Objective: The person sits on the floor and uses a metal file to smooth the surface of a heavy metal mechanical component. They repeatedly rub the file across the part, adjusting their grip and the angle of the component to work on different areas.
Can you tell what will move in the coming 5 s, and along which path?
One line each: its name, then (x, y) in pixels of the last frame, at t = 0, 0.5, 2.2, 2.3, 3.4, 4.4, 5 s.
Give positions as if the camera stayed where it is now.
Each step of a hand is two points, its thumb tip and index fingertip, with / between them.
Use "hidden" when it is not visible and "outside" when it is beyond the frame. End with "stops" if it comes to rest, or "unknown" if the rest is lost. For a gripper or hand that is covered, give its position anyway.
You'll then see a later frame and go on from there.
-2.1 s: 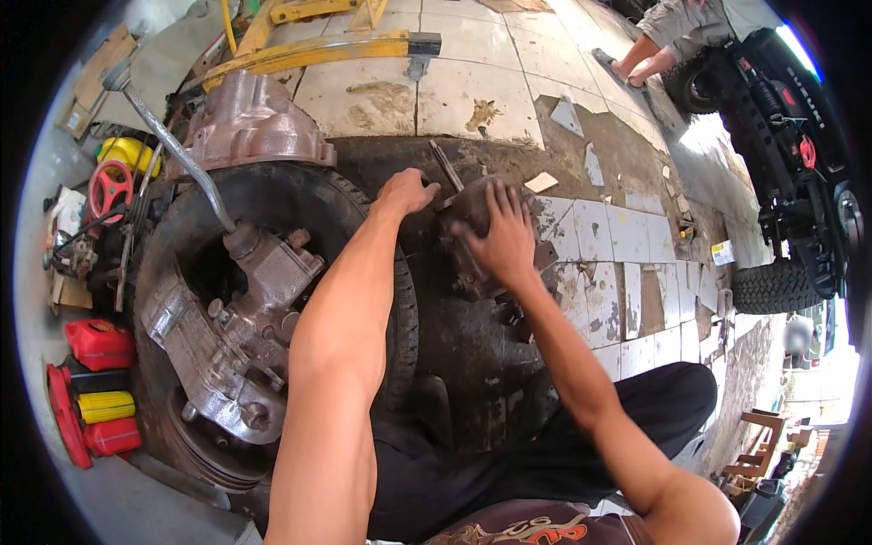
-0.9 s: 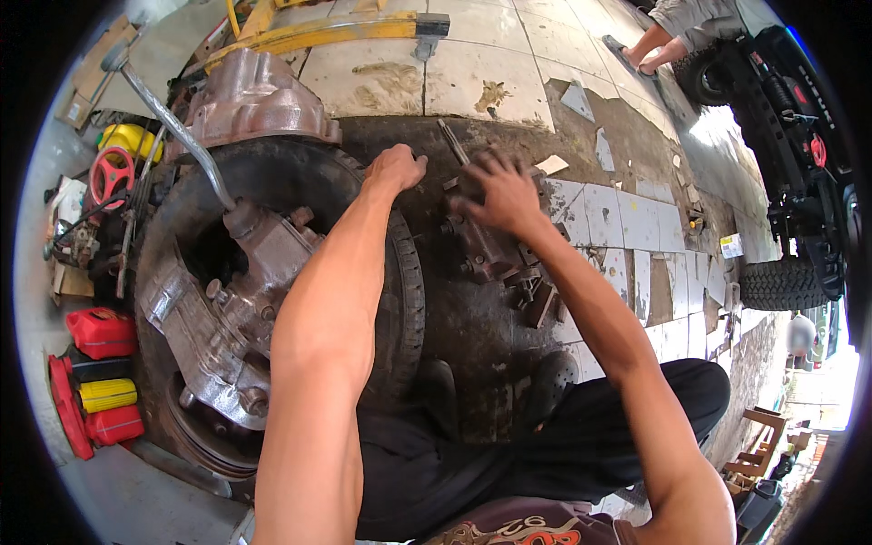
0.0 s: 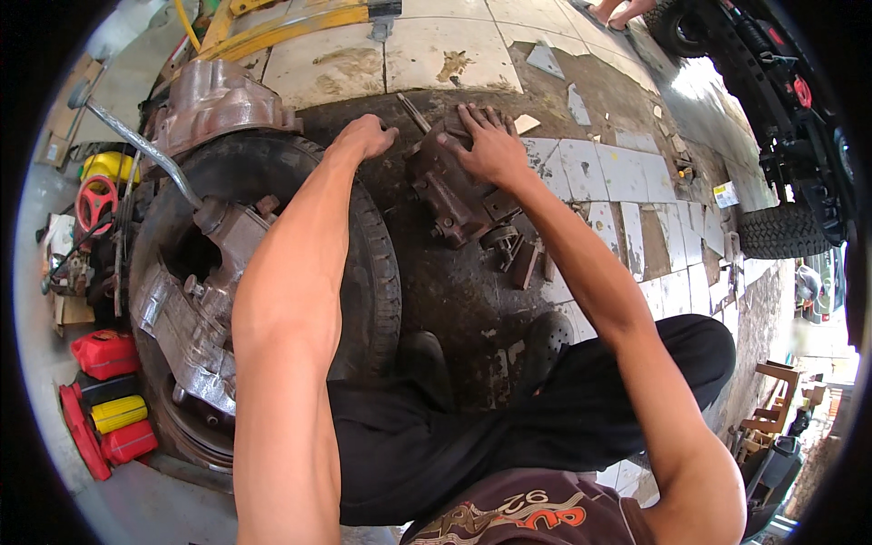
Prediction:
dark piece of sandpaper: (471, 135) (458, 147) (452, 160) (450, 172) (446, 169) (463, 139) (473, 139)
left hand: (396, 132)/(379, 134) (391, 142)/(375, 142) (398, 160)/(381, 156) (398, 160)/(381, 157) (409, 149)/(396, 146) (407, 145)/(394, 143) (410, 154)/(394, 150)
right hand: (437, 155)/(459, 106) (430, 162)/(457, 115) (420, 171)/(457, 123) (421, 179)/(456, 131) (421, 182)/(449, 130) (427, 158)/(473, 114) (427, 145)/(484, 114)

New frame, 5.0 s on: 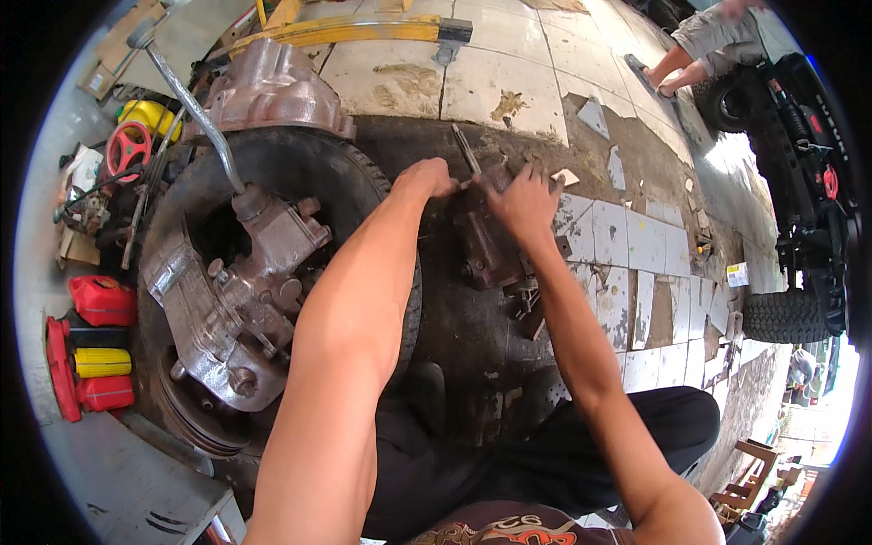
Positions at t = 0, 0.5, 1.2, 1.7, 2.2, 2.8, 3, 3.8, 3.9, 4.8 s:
dark piece of sandpaper: (518, 187) (519, 170) (489, 203) (500, 180) (510, 176) (496, 189) (517, 180) (510, 186) (485, 211) (495, 181)
left hand: (453, 186)/(437, 178) (449, 189)/(436, 183) (445, 187)/(430, 180) (444, 159)/(424, 180) (447, 189)/(431, 171) (439, 188)/(424, 179) (447, 188)/(431, 178) (451, 189)/(433, 182) (450, 188)/(434, 181) (424, 184)/(422, 177)
right hand: (473, 183)/(533, 164) (478, 167)/(526, 169) (459, 208)/(512, 172) (462, 193)/(503, 157) (470, 192)/(493, 157) (471, 211)/(485, 164) (477, 196)/(500, 156) (467, 204)/(496, 162) (466, 219)/(485, 172) (457, 208)/(476, 170)

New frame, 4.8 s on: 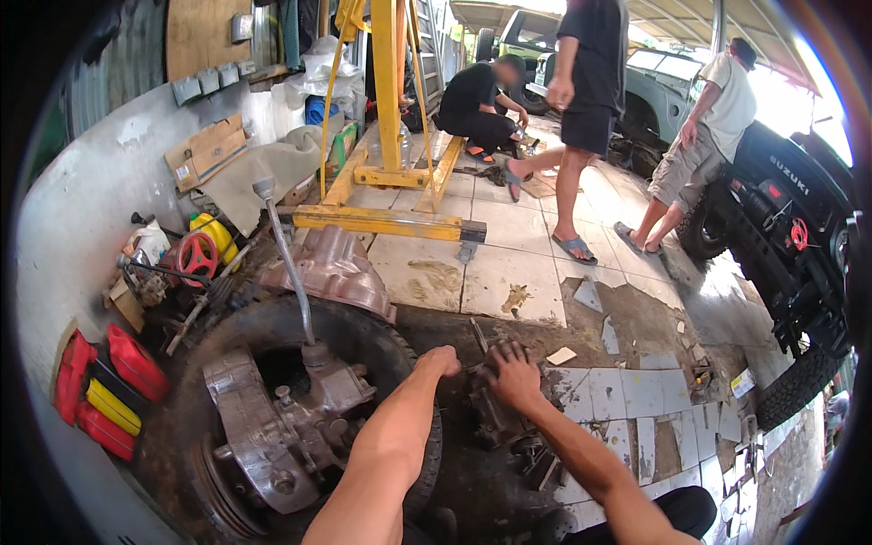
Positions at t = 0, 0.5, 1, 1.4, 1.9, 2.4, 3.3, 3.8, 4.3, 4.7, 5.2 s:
dark piece of sandpaper: (504, 364) (516, 361) (498, 371) (519, 366) (526, 366) (533, 370) (500, 383) (518, 378) (501, 383) (509, 379) (519, 370)
left hand: (448, 366)/(447, 362) (453, 365)/(449, 359) (454, 364)/(448, 360) (461, 364)/(455, 360) (459, 370)/(451, 364) (467, 365)/(457, 359) (456, 368)/(447, 364) (471, 366)/(459, 361) stops
right hand: (473, 385)/(489, 356) (486, 375)/(500, 351) (484, 374)/(499, 348) (488, 382)/(508, 352) (494, 385)/(512, 360) (501, 384)/(527, 357) (480, 390)/(508, 365) (510, 385)/(515, 361) (484, 384)/(515, 356) (486, 386)/(517, 359) (489, 378)/(522, 351)

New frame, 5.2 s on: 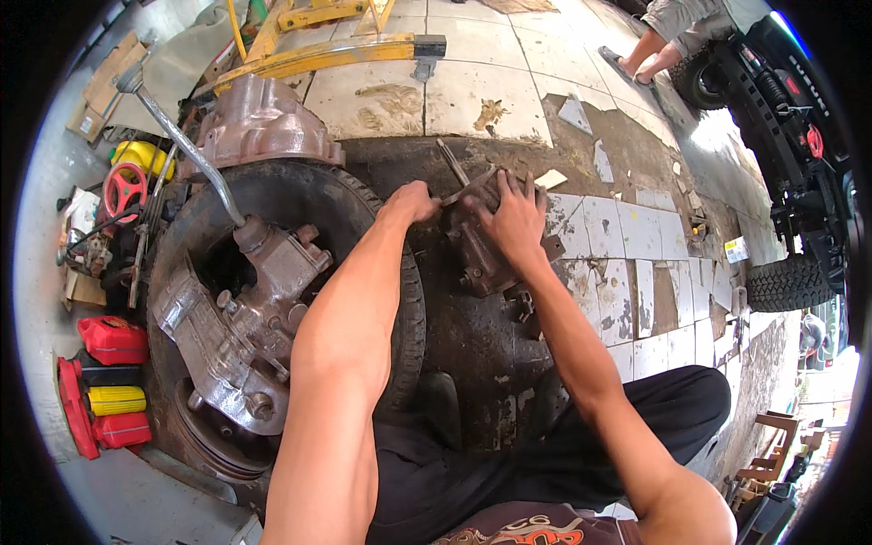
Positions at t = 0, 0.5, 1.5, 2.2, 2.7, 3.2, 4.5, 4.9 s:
dark piece of sandpaper: (501, 199) (491, 200) (474, 207) (470, 181) (478, 172) (477, 174) (467, 190) (488, 176)
left hand: (436, 204)/(421, 197) (430, 203)/(418, 197) (437, 151)/(422, 179) (440, 155)/(422, 177) (428, 155)/(415, 179) (429, 154)/(416, 179) (429, 165)/(412, 183) (436, 164)/(416, 181)
right hand: (465, 212)/(502, 176) (458, 209)/(493, 174) (451, 224)/(473, 172) (446, 205)/(457, 169) (450, 187)/(455, 165) (449, 187)/(451, 169) (446, 200)/(449, 175) (447, 186)/(457, 162)

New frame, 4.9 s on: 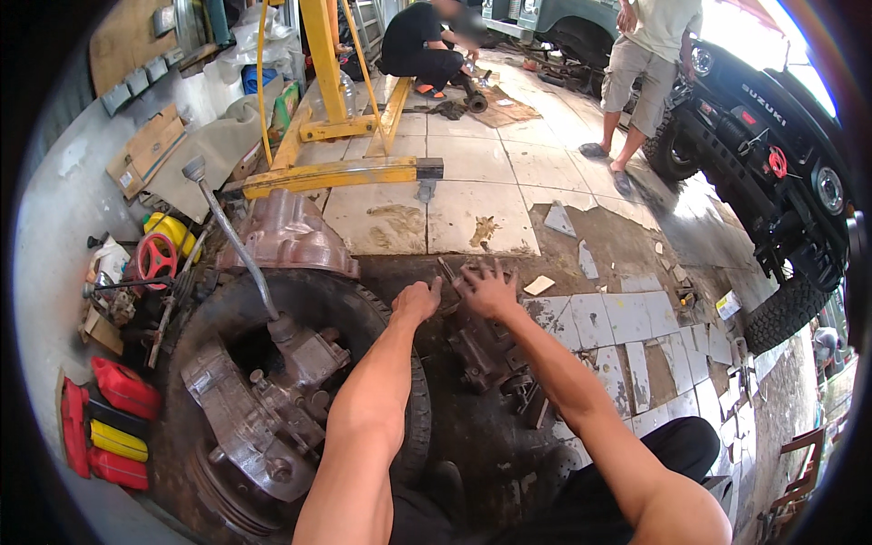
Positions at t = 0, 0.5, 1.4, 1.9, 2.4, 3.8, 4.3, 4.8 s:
dark piece of sandpaper: (482, 286) (492, 283) (474, 304) (469, 314) (472, 323) (499, 304) stops
left hand: (438, 278)/(422, 293) (439, 278)/(423, 293) (434, 284)/(419, 299) (445, 282)/(430, 295) (435, 287)/(417, 296) (440, 285)/(423, 296) (439, 299)/(435, 290) (442, 297)/(433, 290)
right hand: (448, 297)/(456, 276) (461, 293)/(469, 269) (457, 306)/(477, 267) (451, 320)/(480, 282) (456, 338)/(474, 295) (467, 330)/(484, 290) (471, 322)/(490, 285) (475, 311)/(488, 282)

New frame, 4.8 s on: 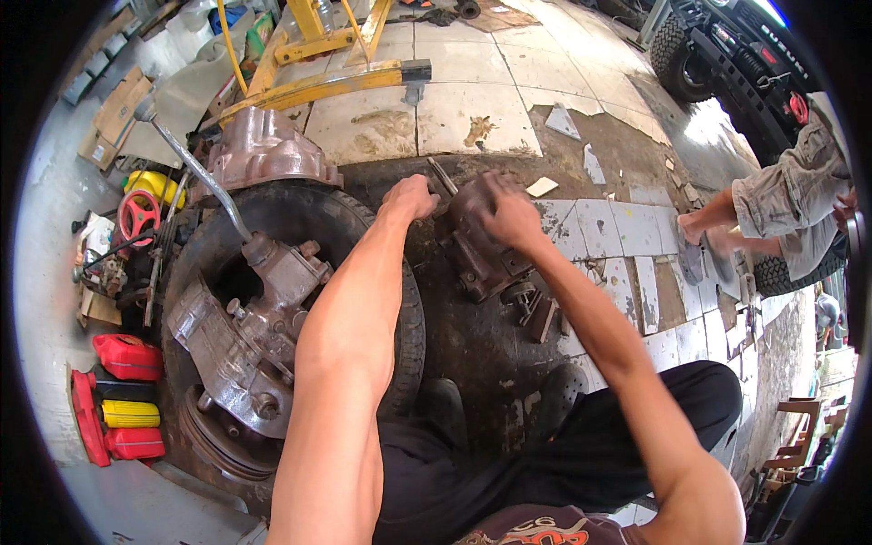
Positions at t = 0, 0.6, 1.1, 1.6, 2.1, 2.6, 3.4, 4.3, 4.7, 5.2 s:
rusty metal gearbox housing with shaft: (489, 244) (504, 234) (504, 234) (504, 234) (504, 234) (504, 234) (511, 222) (522, 213) stops
dark piece of sandpaper: (493, 198) (528, 151) (566, 106) (556, 121) (562, 95) (503, 92) (466, 202) (468, 219) stops
left hand: (433, 199)/(423, 193) (468, 105)/(477, 136) (543, 94)/(544, 93) (544, 93)/(534, 95) (580, 96)/(566, 90) (510, 77)/(500, 83) (496, 213)/(464, 190) (495, 220)/(462, 191) stops
right hand: (469, 213)/(483, 181) (532, 140)/(521, 138) (584, 96)/(562, 91) (572, 108)/(557, 101) (570, 94)/(558, 91) (555, 122)/(547, 127) (525, 188)/(516, 193) (525, 190)/(516, 189) (535, 185)/(520, 190) (538, 185)/(523, 190)

